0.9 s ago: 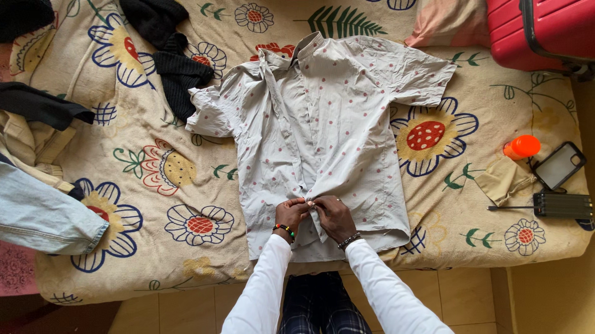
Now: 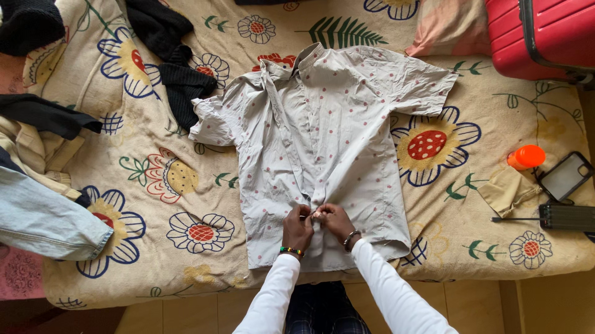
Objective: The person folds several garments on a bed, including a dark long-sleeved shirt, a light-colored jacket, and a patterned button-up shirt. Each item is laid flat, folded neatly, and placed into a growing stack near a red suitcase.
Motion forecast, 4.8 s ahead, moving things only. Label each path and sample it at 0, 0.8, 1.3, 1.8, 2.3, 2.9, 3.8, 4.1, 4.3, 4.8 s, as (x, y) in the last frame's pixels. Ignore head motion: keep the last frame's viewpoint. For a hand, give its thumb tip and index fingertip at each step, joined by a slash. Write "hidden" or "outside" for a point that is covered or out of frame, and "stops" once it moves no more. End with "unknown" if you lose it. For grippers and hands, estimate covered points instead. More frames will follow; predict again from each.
light gray dotted button-up shirt: (323, 158) (305, 153) (302, 142) (305, 141) (303, 134) (304, 133) (304, 136) (304, 137) (305, 139) (302, 134)
left hand: (311, 218)/(307, 212) (275, 122)/(269, 118) (282, 107)/(284, 101) (286, 102)/(285, 102) (288, 99)/(288, 98) (289, 99)/(289, 99) (286, 99)/(286, 99) (287, 101)/(286, 100) (287, 102)/(286, 99) (278, 84)/(277, 80)
right hand: (315, 214)/(316, 216) (297, 117)/(306, 116) (306, 110)/(310, 110) (300, 108)/(301, 107) (291, 96)/(293, 95) (292, 97)/(293, 95) (292, 100)/(292, 101) (294, 102)/(296, 102) (295, 104)/(296, 103) (295, 83)/(300, 85)

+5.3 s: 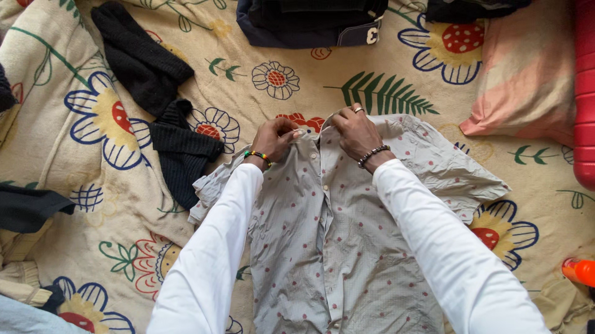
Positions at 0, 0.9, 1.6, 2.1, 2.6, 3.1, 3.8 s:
left hand: (297, 132)/(297, 127) (314, 138)/(315, 133) (314, 141)/(315, 139) (311, 144)/(314, 142) (312, 145)/(315, 143) (316, 147)/(319, 141) (319, 148)/(320, 143)
right hand: (343, 127)/(332, 122) (322, 142)/(319, 135) (320, 146)/(319, 142) (323, 148)/(319, 142) (320, 151)/(318, 145) (322, 148)/(323, 142) (325, 150)/(324, 142)

